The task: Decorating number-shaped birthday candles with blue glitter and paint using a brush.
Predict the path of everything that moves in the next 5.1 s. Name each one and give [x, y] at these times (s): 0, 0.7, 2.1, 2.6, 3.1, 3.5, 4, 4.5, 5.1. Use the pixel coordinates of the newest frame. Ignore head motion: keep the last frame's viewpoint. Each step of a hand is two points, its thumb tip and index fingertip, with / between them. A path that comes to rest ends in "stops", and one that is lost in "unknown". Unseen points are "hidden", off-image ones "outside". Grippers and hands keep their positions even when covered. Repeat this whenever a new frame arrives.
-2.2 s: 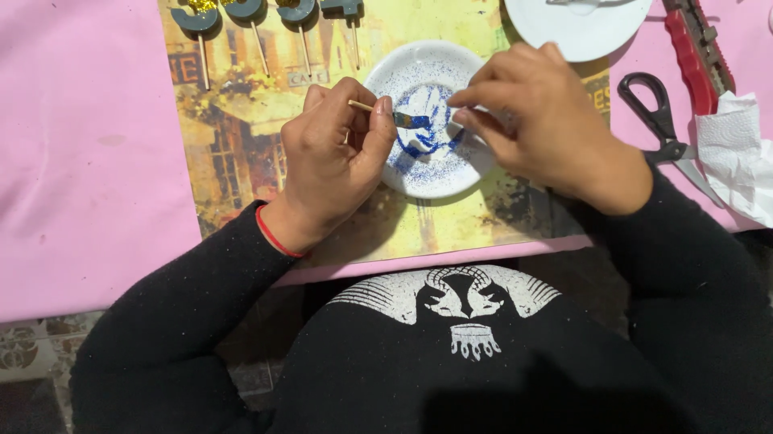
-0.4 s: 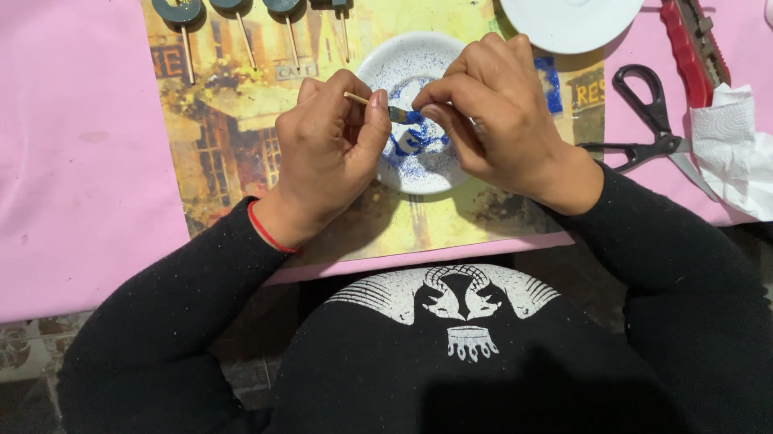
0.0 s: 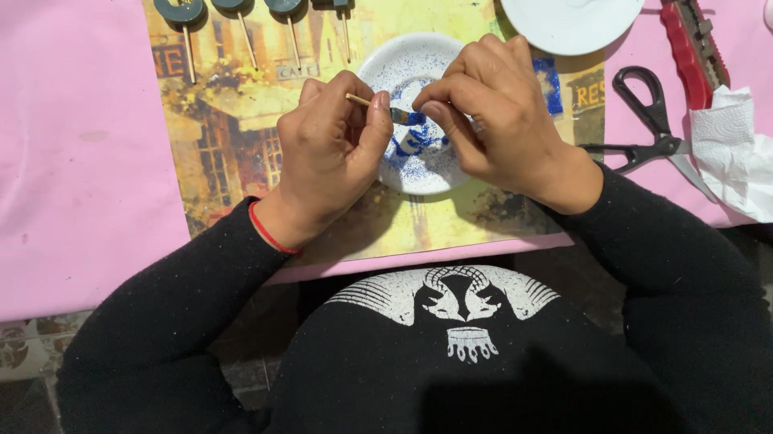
left hand: [386, 97]/[373, 119] [381, 93]/[370, 121] [372, 90]/[357, 124] [381, 97]/[368, 126] [384, 99]/[371, 125] [390, 115]/[377, 138] [382, 112]/[372, 139] [382, 110]/[371, 134] [381, 108]/[372, 132]
right hand: [422, 98]/[427, 101] [427, 110]/[423, 110] [438, 119]/[450, 122] [426, 107]/[428, 104] [434, 113]/[436, 113] [454, 147]/[429, 119] [444, 157]/[415, 125] stops

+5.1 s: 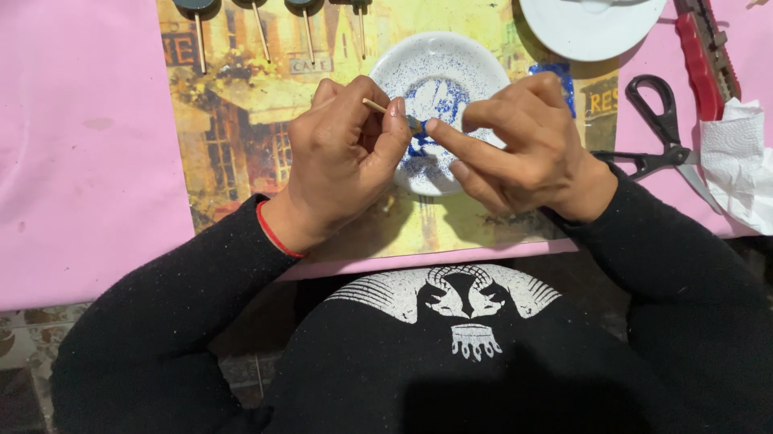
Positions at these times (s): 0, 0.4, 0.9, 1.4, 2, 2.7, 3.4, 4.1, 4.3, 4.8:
left hand: [399, 104]/[387, 129] [406, 109]/[393, 130] [408, 109]/[395, 129] [399, 97]/[386, 123] [384, 81]/[373, 118] stops
right hand: [458, 160]/[434, 126] [491, 136]/[453, 108] [479, 137]/[440, 109] [473, 166]/[435, 127] [478, 167]/[438, 130] [443, 132]/[470, 123] [455, 122]/[448, 116] [453, 123]/[448, 115] [451, 118]/[453, 114] [448, 120]/[460, 119]

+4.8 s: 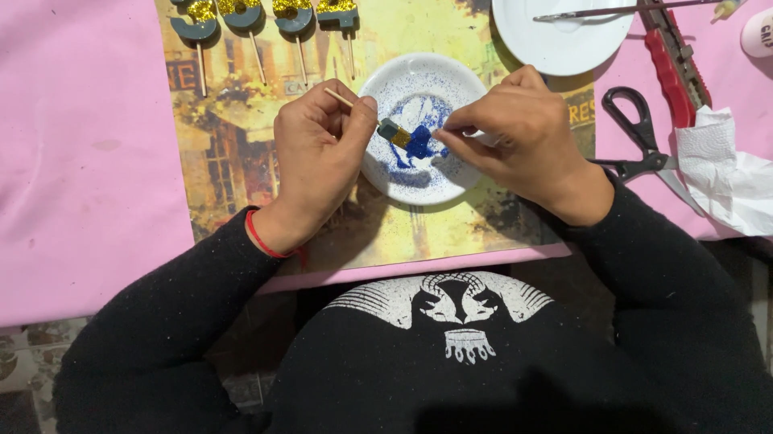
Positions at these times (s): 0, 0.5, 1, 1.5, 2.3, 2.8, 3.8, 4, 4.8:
number candle with blue and gold glitter: [401, 137] [402, 137] [403, 137] [403, 137] [404, 135] [404, 136] [406, 142] [415, 146] [429, 136]
left hand: [370, 98]/[362, 131] [371, 98]/[361, 131] [372, 97]/[362, 131] [372, 98]/[365, 130] [372, 96]/[364, 129] [372, 96]/[366, 128] [379, 96]/[375, 125] [388, 113]/[382, 135] [393, 114]/[384, 144]
right hand: [437, 132]/[447, 131] [444, 127]/[446, 129] [450, 121]/[448, 113] [457, 120]/[444, 108] [458, 117]/[449, 111] [459, 121]/[450, 110] [448, 119]/[452, 107] [458, 118]/[452, 100] [555, 78]/[520, 73]

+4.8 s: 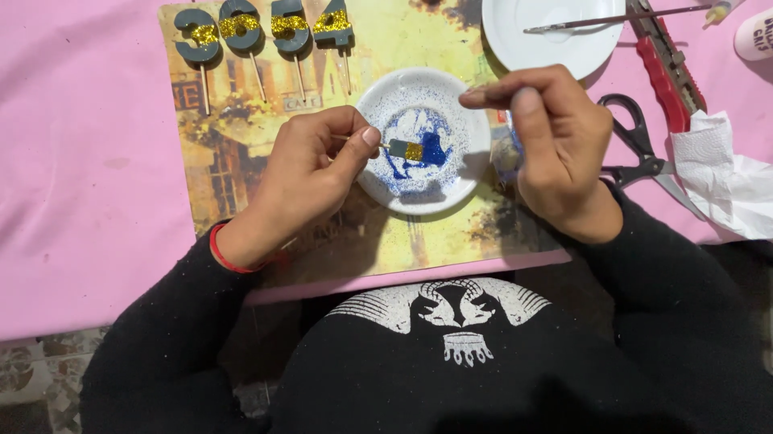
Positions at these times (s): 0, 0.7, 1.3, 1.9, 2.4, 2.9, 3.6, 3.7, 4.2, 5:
number candle with blue and gold glitter: [414, 151] [411, 145] [412, 147] [416, 134] [414, 123] [412, 121] [417, 126] [417, 129] [428, 173] [425, 173]
thin brown paintbrush: [621, 18] [621, 18] [621, 18] [621, 18] outside [641, 3] [671, 23] [696, 21] [483, 93] [434, 112]
left hand: [379, 132]/[373, 160] [376, 131]/[374, 151] [377, 128]/[376, 153] [361, 106]/[351, 137] [353, 103]/[351, 134] [353, 102]/[348, 133] [362, 107]/[353, 137] [363, 110]/[357, 139] [386, 150]/[376, 174] [387, 164]/[376, 182]
right hand: [521, 93]/[491, 90] [514, 139]/[480, 135] [537, 127]/[505, 121] [448, 104]/[448, 86] outside unknown

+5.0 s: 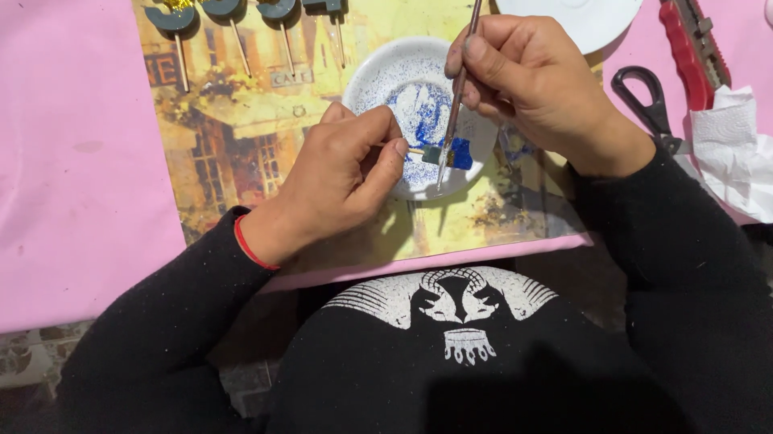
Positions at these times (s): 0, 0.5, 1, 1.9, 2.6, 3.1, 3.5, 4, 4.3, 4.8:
thin brown paintbrush: [459, 87] [449, 85] [450, 85] [455, 84] [485, 77] [491, 74] stops
right hand: [463, 43]/[449, 69] [448, 49]/[441, 76] [450, 46]/[442, 72] [454, 42]/[446, 71] [508, 15]/[488, 45] [526, 14]/[501, 40] [529, 23]/[501, 47] [535, 14]/[504, 38] stops

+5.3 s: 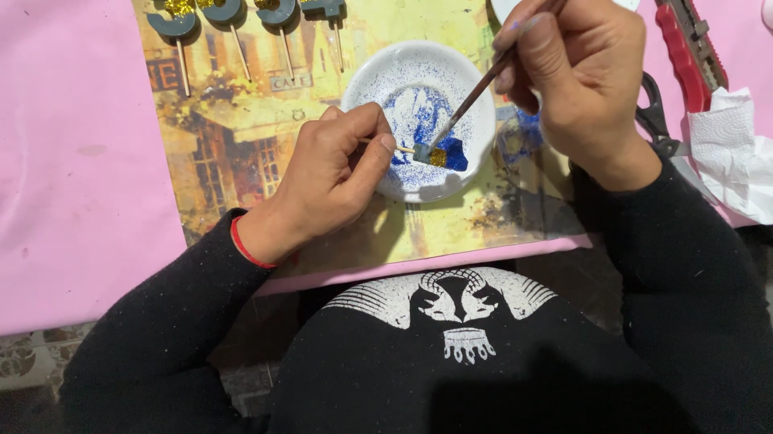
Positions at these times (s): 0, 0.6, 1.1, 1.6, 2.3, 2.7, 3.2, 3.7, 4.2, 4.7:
thin brown paintbrush: [488, 77] [484, 80] [487, 78] [489, 75] [491, 69] [488, 74] [474, 77] [450, 85] [472, 64] [476, 74]
right hand: [529, 21]/[500, 41] [525, 25]/[495, 45] [528, 27]/[497, 47] [524, 24]/[498, 45] outside/[516, 26] [531, 8]/[502, 35] [496, 23]/[477, 51] [448, 51]/[439, 77] [494, 8]/[475, 37] [500, 17]/[481, 45]

